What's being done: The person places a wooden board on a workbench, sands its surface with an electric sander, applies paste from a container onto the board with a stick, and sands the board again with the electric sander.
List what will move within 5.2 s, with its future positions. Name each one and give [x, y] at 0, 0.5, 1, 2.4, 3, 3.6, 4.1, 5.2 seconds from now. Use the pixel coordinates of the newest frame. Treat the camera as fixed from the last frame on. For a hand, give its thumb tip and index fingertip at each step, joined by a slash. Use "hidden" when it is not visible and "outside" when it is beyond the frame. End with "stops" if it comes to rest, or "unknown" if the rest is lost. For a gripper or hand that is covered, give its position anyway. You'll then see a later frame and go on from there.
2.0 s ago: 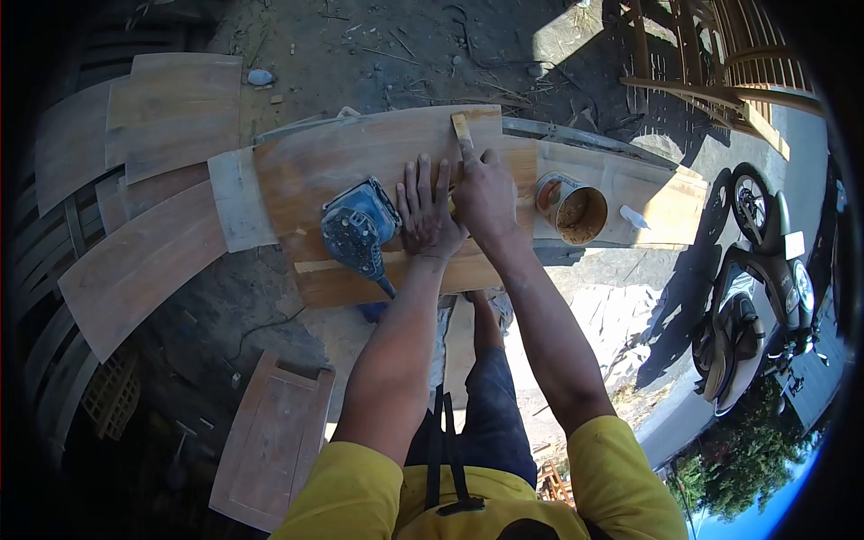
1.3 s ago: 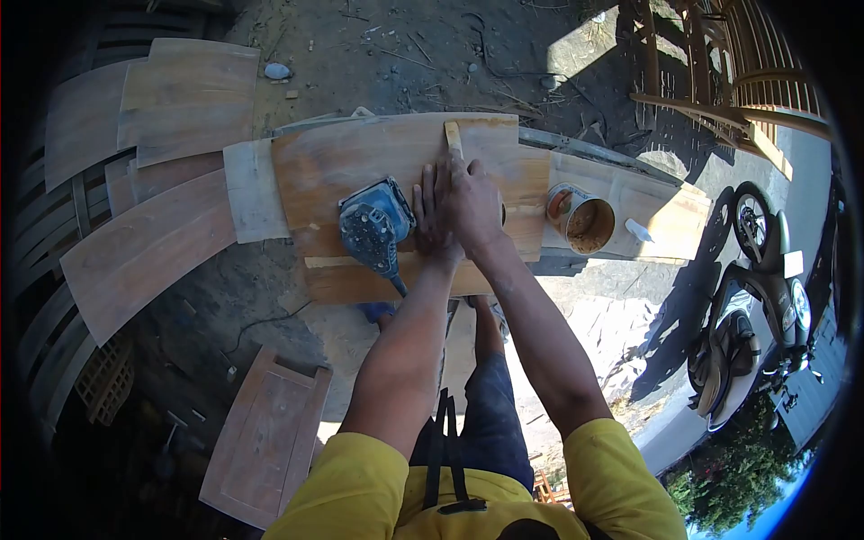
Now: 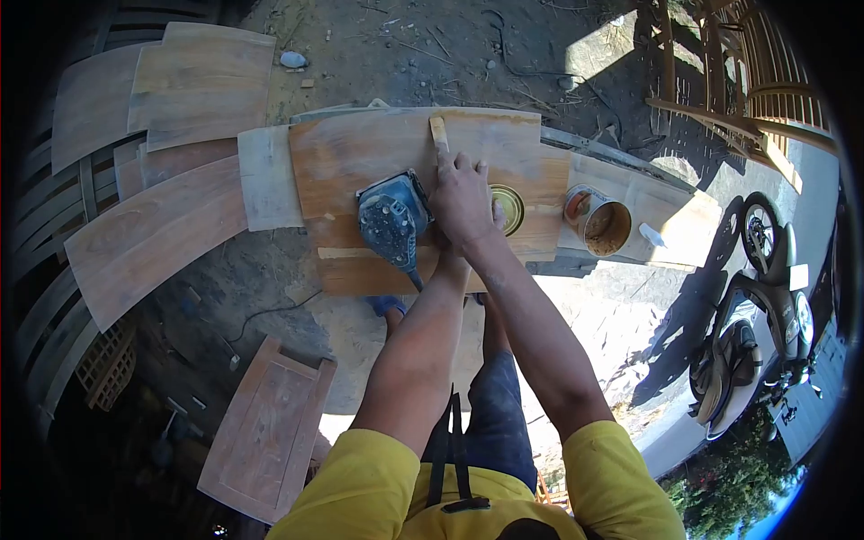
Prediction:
wooden paste stick: [440, 139] [489, 142] [517, 143] [533, 144] [517, 143] [435, 133] [506, 140] [535, 140]
right hand: [436, 174]/[443, 137] [484, 173]/[490, 144] [515, 173]/[518, 146] [531, 172]/[533, 149] [519, 164]/[520, 143] [437, 166]/[440, 139] [505, 169]/[509, 150] [532, 174]/[537, 149]

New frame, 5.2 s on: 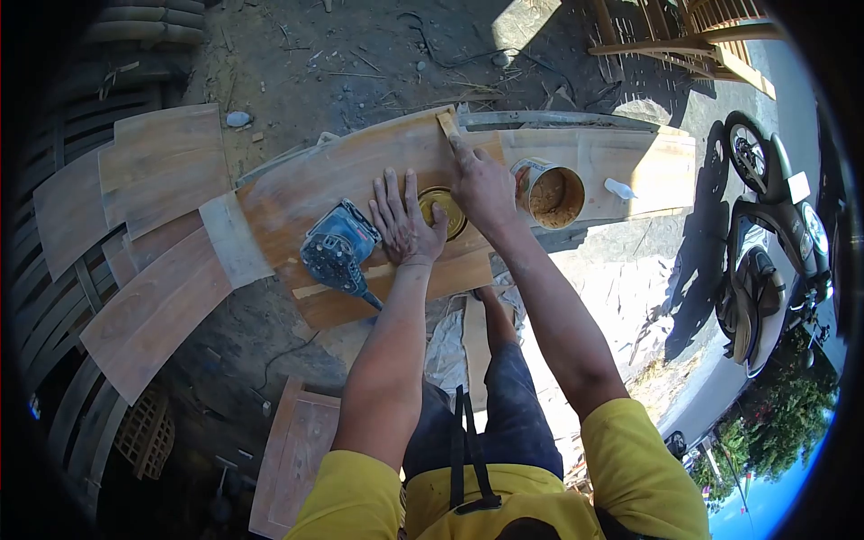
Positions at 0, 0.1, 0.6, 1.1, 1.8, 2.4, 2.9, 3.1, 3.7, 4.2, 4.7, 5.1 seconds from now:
wooden paste stick: [451, 132] [457, 133] [461, 131] [576, 219] [572, 231] [587, 234] [626, 300] [638, 322] [574, 237] [464, 225] [595, 253] [590, 252]
round gold can lid: [440, 215] [440, 215] [440, 215] [440, 215] [440, 215] [440, 215] [440, 215] [440, 215] [440, 215] [442, 215] [576, 206] [585, 208]
left hand: [435, 207]/[408, 170] [434, 206]/[408, 169] [433, 204]/[406, 168] [466, 229]/[427, 175] [551, 222]/[541, 160] [542, 240]/[531, 179] [437, 398]/[408, 374] [388, 418]/[368, 406] [456, 451]/[440, 443] [456, 461]/[445, 451] [413, 447]/[400, 438] [423, 384]/[409, 371]
right hand: [456, 167]/[456, 141] [464, 169]/[462, 138] [474, 166]/[467, 137] [585, 229]/[582, 207] [588, 252]/[581, 229] [597, 242]/[590, 243] [633, 288]/[629, 272] [634, 309]/[631, 308] [564, 238]/[567, 209] [431, 243]/[419, 191] [529, 203]/[571, 163] [525, 205]/[555, 161]

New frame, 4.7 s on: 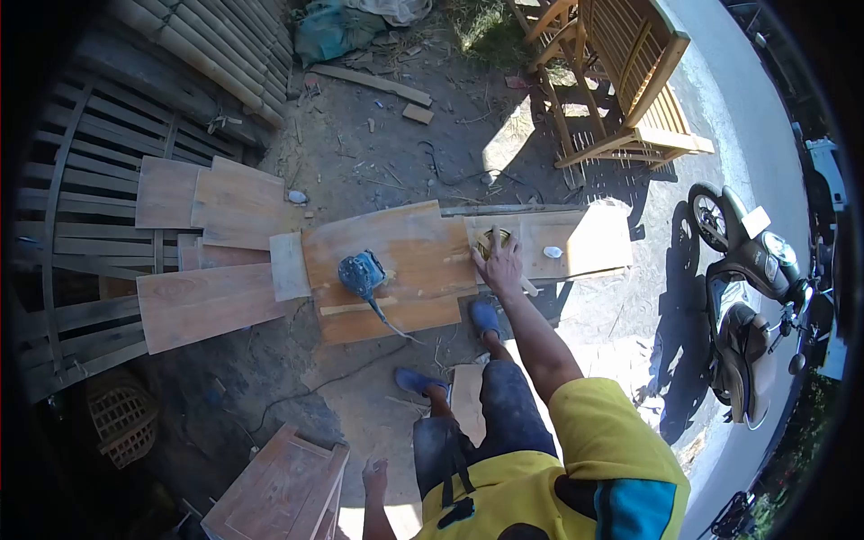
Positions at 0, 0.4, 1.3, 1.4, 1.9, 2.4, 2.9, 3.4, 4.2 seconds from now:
blue electric sander: [360, 273] [360, 273] [360, 273] [360, 273] [360, 273] [360, 273] [393, 260] [393, 250] [336, 233]
tin can of wood paste: [495, 247] [492, 248] [624, 250] [635, 248] [587, 226] stops
round gold can lid: [495, 243] [498, 245] [643, 248] [651, 244] [593, 224] [594, 230] stops
left hand: [386, 461]/[376, 455] [402, 394]/[393, 387] [410, 410]/[401, 401] [413, 408]/[405, 399] [410, 399]/[400, 392] [393, 370]/[384, 365] [333, 278]/[305, 278] [325, 271]/[298, 275] [321, 292]/[301, 290]
right hand: [474, 250]/[497, 224] [473, 253]/[491, 226] [626, 256]/[652, 225] [632, 250]/[656, 222] [576, 232]/[600, 209] [372, 288]/[380, 249] [384, 271]/[377, 240] [388, 261]/[369, 242] [323, 239]/[317, 213]

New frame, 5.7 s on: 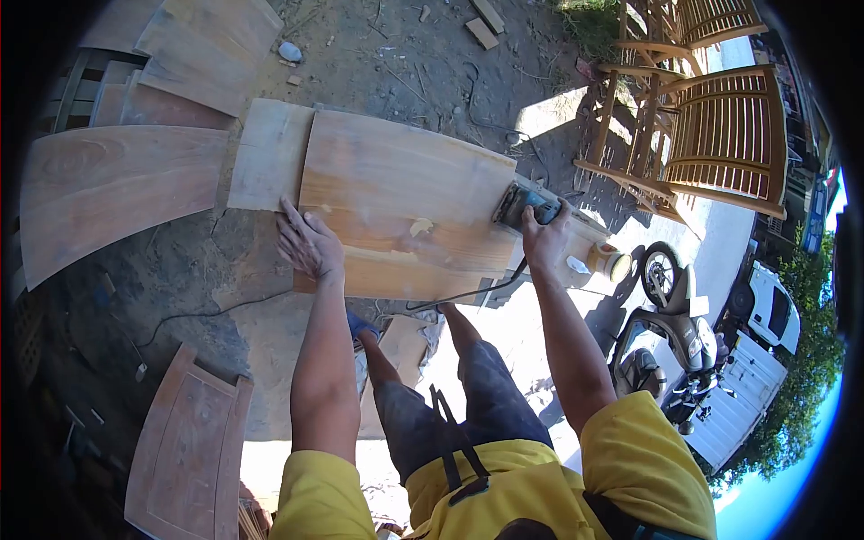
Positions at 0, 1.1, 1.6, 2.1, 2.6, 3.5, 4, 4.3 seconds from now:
blue electric sander: [527, 208] [306, 138] [318, 139] [364, 183] [472, 195] [540, 212] [409, 162] [501, 194]
right hand: [526, 208]/[560, 195] [300, 148]/[281, 105] [311, 151]/[300, 106] [355, 195]/[357, 149] [469, 204]/[499, 171] [542, 211]/[574, 199] [401, 185]/[424, 134] [499, 199]/[533, 175]

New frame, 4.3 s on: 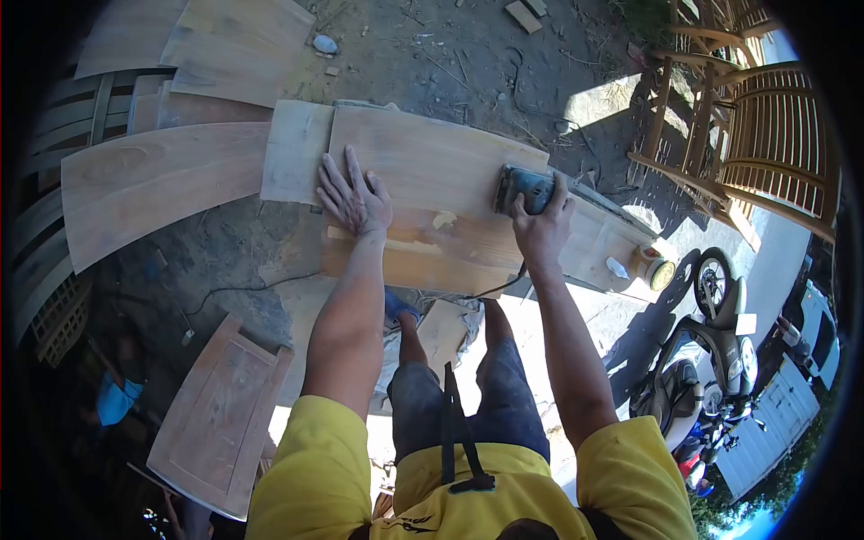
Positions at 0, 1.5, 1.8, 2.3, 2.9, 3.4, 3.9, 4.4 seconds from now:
blue electric sander: [527, 190] [360, 205] [316, 203] [303, 191] [349, 115] [500, 193] [464, 190] [570, 209]
left hand: [370, 173]/[348, 146] [322, 228]/[336, 241] [319, 231]/[333, 239] [318, 230]/[333, 240] [318, 228]/[331, 238] [358, 183]/[333, 162] [367, 166]/[350, 138] [367, 166]/[351, 138]
right hand: [522, 196]/[558, 171] [369, 214]/[349, 171] [328, 208]/[298, 173] [309, 197]/[281, 159] [335, 113]/[365, 70] [492, 194]/[537, 164] [452, 207]/[487, 165] [569, 209]/[612, 202]

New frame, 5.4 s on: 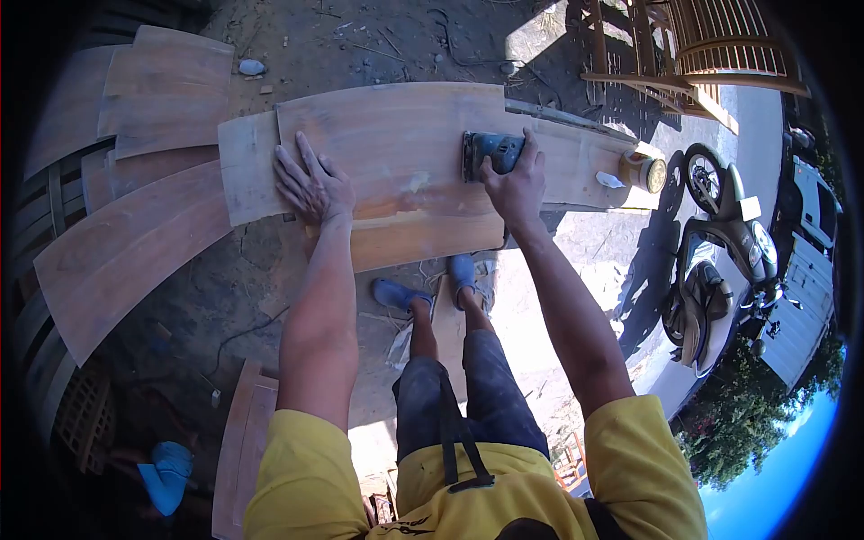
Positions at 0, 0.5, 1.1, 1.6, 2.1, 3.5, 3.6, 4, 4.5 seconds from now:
blue electric sander: [494, 154] [395, 164] [512, 150] [496, 153] [403, 180] [358, 210] [317, 208] [347, 176] [521, 170]
right hand: [489, 160]/[530, 129] [390, 192]/[399, 131] [507, 156]/[538, 120] [491, 162]/[521, 121] [401, 189]/[418, 137] [354, 200]/[379, 155] [316, 208]/[324, 160] [481, 178]/[477, 160] [583, 236]/[581, 228]

